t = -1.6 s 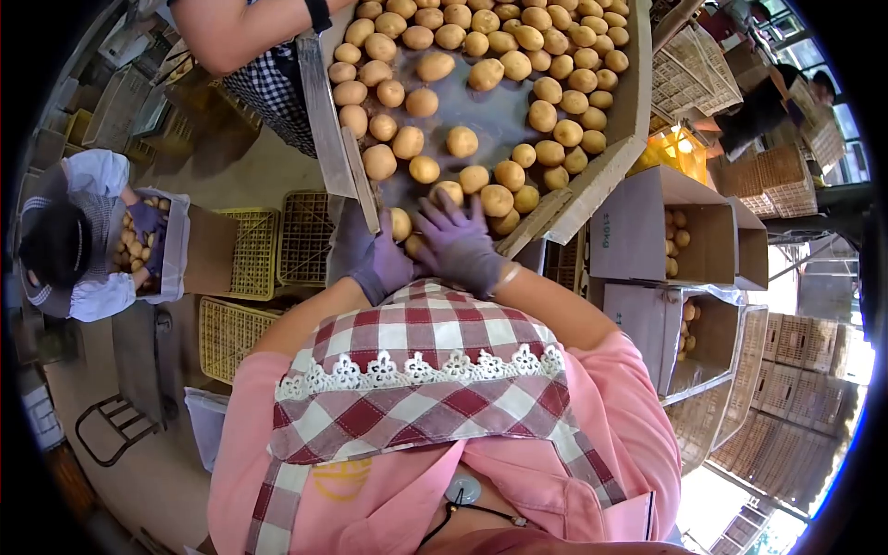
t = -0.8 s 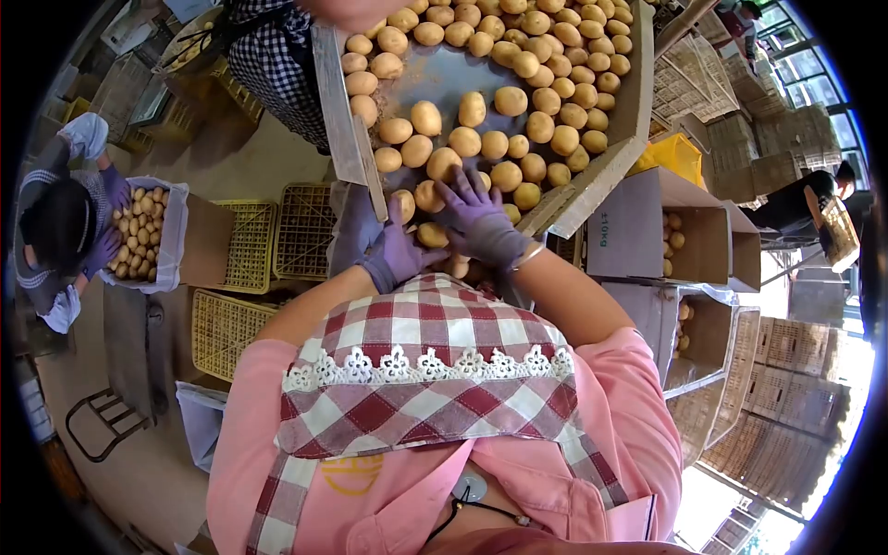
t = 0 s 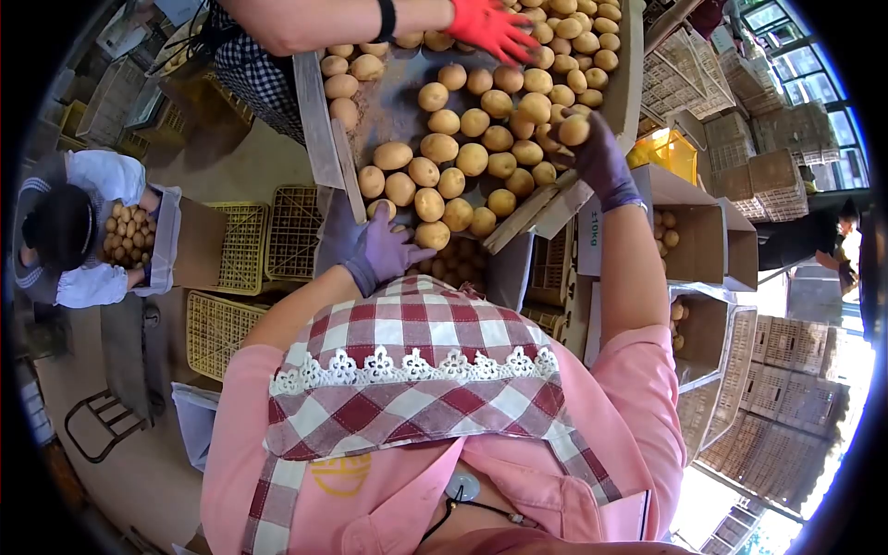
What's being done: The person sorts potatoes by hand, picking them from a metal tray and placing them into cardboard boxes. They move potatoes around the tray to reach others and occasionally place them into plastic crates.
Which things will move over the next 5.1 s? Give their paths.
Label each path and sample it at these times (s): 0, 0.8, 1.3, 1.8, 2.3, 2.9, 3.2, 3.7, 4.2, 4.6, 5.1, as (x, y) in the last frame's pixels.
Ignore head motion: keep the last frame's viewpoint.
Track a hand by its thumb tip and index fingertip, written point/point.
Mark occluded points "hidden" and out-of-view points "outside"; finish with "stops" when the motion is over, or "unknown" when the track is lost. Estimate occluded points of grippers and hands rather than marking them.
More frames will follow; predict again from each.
yellow potato: hidden hidden hidden hidden hidden hidden hidden hidden (386, 135) (404, 146) (707, 289)
left hand: (384, 197)/(407, 214) (386, 213)/(410, 210) (387, 204)/(419, 222) (386, 194)/(416, 217) (390, 186)/(420, 226) (387, 218)/(402, 210) (376, 197)/(408, 213) (404, 233)/(414, 229) (394, 213)/(413, 217) (382, 200)/(417, 225) (393, 193)/(421, 209)
right hand: (574, 111)/(556, 109) (392, 217)/(391, 206) (418, 203)/(418, 175) (411, 189)/(425, 155) (683, 418)/(691, 434) (397, 148)/(412, 107) (423, 237)/(408, 196) (441, 149)/(467, 112) (434, 216)/(433, 180) (410, 153)/(409, 139) (695, 274)/(707, 285)

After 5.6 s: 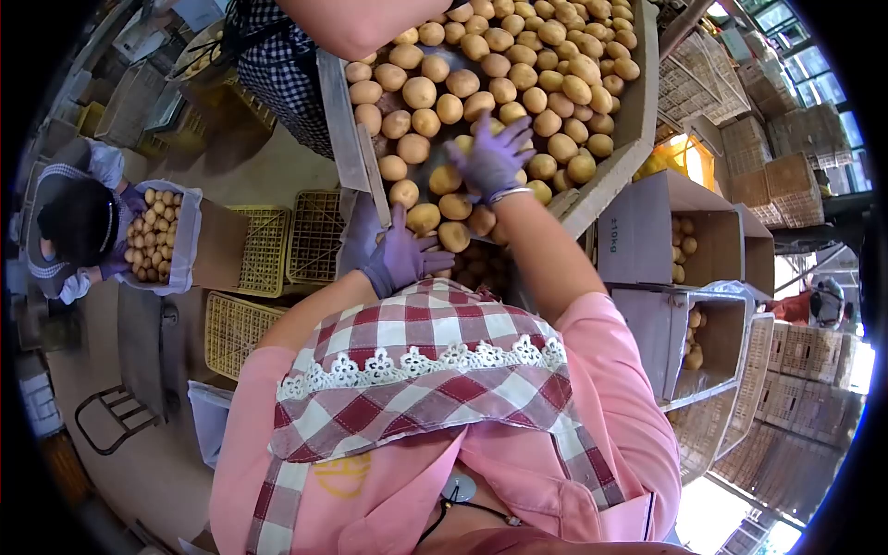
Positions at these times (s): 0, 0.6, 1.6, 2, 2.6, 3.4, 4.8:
left hand: (399, 199)/(430, 226) (427, 243)/(433, 223) (402, 206)/(430, 224) (425, 229)/(427, 215) (392, 199)/(435, 223) (416, 226)/(428, 233) (393, 204)/(422, 219)
right hand: (455, 149)/(483, 115) (437, 228)/(428, 201) (470, 198)/(471, 164) (489, 180)/(509, 141) (461, 214)/(461, 168) (434, 146)/(434, 131) (410, 208)/(407, 166)

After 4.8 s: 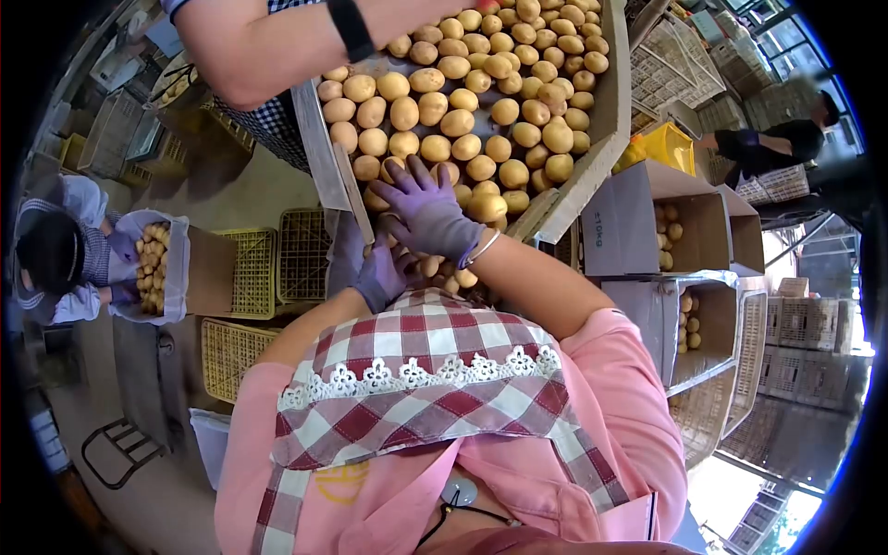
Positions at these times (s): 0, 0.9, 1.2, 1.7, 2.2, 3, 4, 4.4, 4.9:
oval yellow potato: hidden hidden hidden hidden hidden hidden (462, 221) (446, 210) (741, 406)
left hand: (376, 219)/(406, 231) (374, 215)/(419, 228) (397, 242)/(408, 238) (422, 239)/(425, 228) (379, 215)/(404, 231) (391, 206)/(421, 232) (389, 211)/(417, 224) (398, 230)/(411, 241) (414, 194)/(424, 222)
right hand: (392, 222)/(386, 181) (399, 246)/(396, 198) (422, 235)/(416, 210) (451, 224)/(449, 191) (441, 228)/(450, 204) (514, 182)/(515, 176) (464, 230)/(462, 214) (440, 230)/(452, 198) (733, 392)/(749, 407)

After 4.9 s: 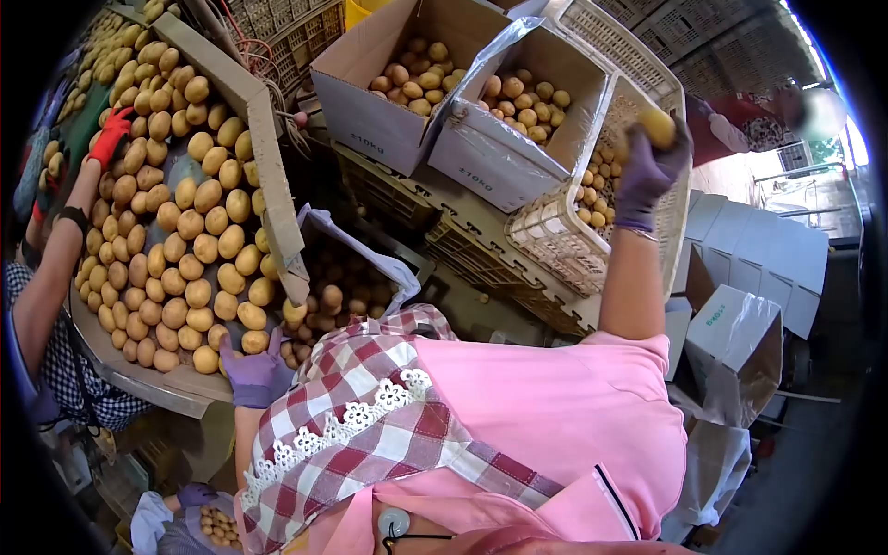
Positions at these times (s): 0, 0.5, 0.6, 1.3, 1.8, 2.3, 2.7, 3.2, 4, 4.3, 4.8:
oval yellow potato: (656, 128) (404, 117) (257, 192) hidden hidden hidden hidden hidden hidden hidden hidden
yellow-brown potato: hidden hidden hidden hidden (143, 443) (143, 443) (157, 431) hidden hidden hidden hidden
oval yellow potato: hidden hidden hidden hidden hidden hidden hidden hidden (314, 165) (597, 54) (729, 107)
left hand: (223, 332)/(258, 324) (222, 329)/(242, 314) (222, 332)/(245, 320) (237, 366)/(260, 347) (273, 362)/(256, 344) (233, 374)/(261, 340) (242, 357)/(256, 342) (238, 358)/(273, 331) (226, 362)/(268, 331) (228, 368)/(270, 334) (220, 370)/(261, 337)
right hand: (630, 125)/(668, 118) (407, 116)/(402, 101) (252, 203)/(249, 174) (235, 349)/(210, 319) (246, 344)/(219, 319) (217, 368)/(188, 357) (194, 370)/(182, 354) (614, 141)/(620, 131) (312, 182)/(306, 143) (594, 42)/(626, 32) (695, 85)/(775, 96)

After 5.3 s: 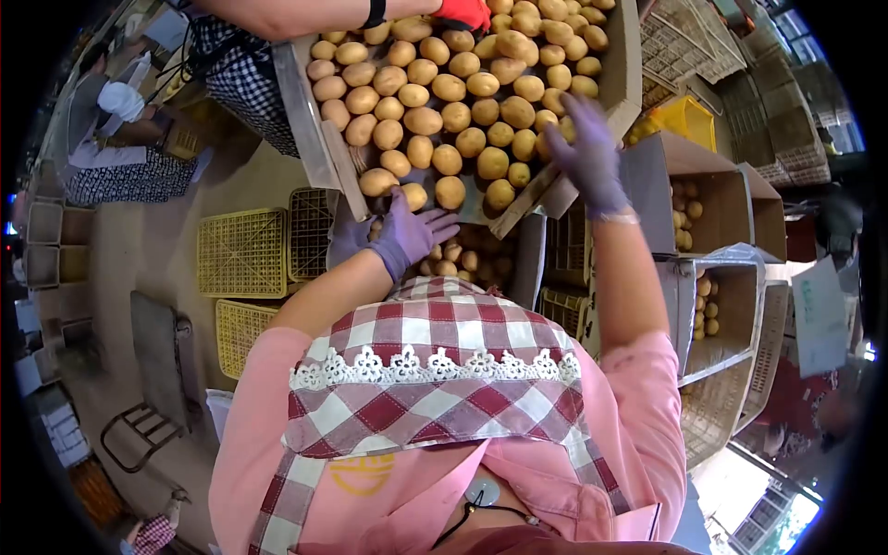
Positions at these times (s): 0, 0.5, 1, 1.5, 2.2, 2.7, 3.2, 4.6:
brownish potato: hidden (485, 189) (529, 148) hidden hidden hidden hidden hidden
left hand: (390, 182)/(433, 207) (404, 203)/(414, 206) (404, 189)/(444, 210) (412, 192)/(449, 214) (390, 198)/(429, 211) (403, 199)/(432, 201) (400, 192)/(445, 213) (406, 183)/(448, 205)
right hand: (543, 130)/(561, 103) (483, 199)/(485, 181) (536, 165)/(544, 139) (657, 233)/(664, 205) (438, 181)/(447, 138) (431, 221)/(418, 184) (434, 184)/(432, 157) (713, 241)/(744, 239)

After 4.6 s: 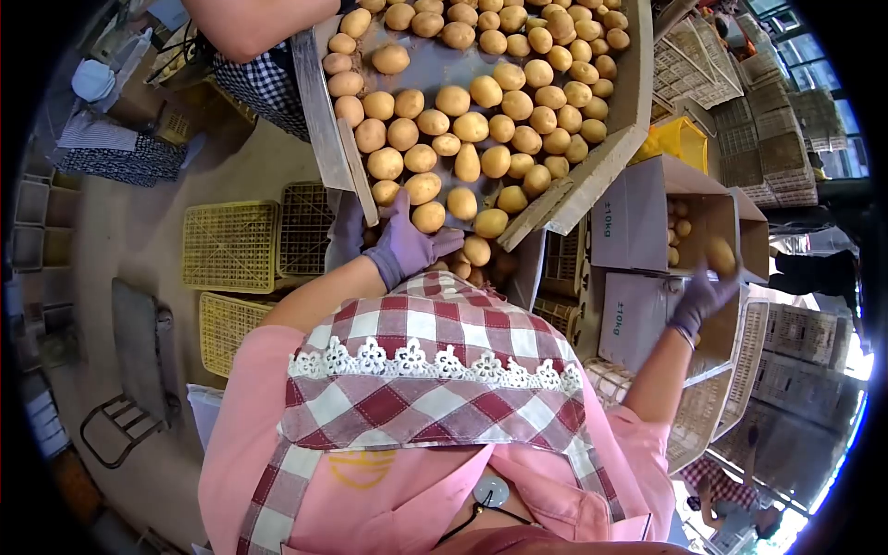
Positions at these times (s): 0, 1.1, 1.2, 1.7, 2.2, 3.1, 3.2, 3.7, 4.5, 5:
yellow potato: hidden (721, 328) (707, 416) hidden hidden hidden hidden hidden hidden hidden
left hand: (399, 185)/(439, 210) (402, 188)/(438, 208) (404, 188)/(441, 210) (401, 188)/(438, 214) (389, 193)/(424, 214) (395, 197)/(410, 219) (391, 191)/(414, 217) (411, 197)/(421, 202) (399, 193)/(436, 214) (400, 179)/(436, 201)
right hand: (700, 259)/(732, 259) (707, 325)/(714, 332) (703, 399)/(705, 415) (543, 121)/(570, 110) (515, 143)/(541, 121) (445, 161)/(453, 138) (450, 167)/(456, 138) (714, 286)/(734, 278) (453, 194)/(449, 166) (673, 224)/(676, 216)

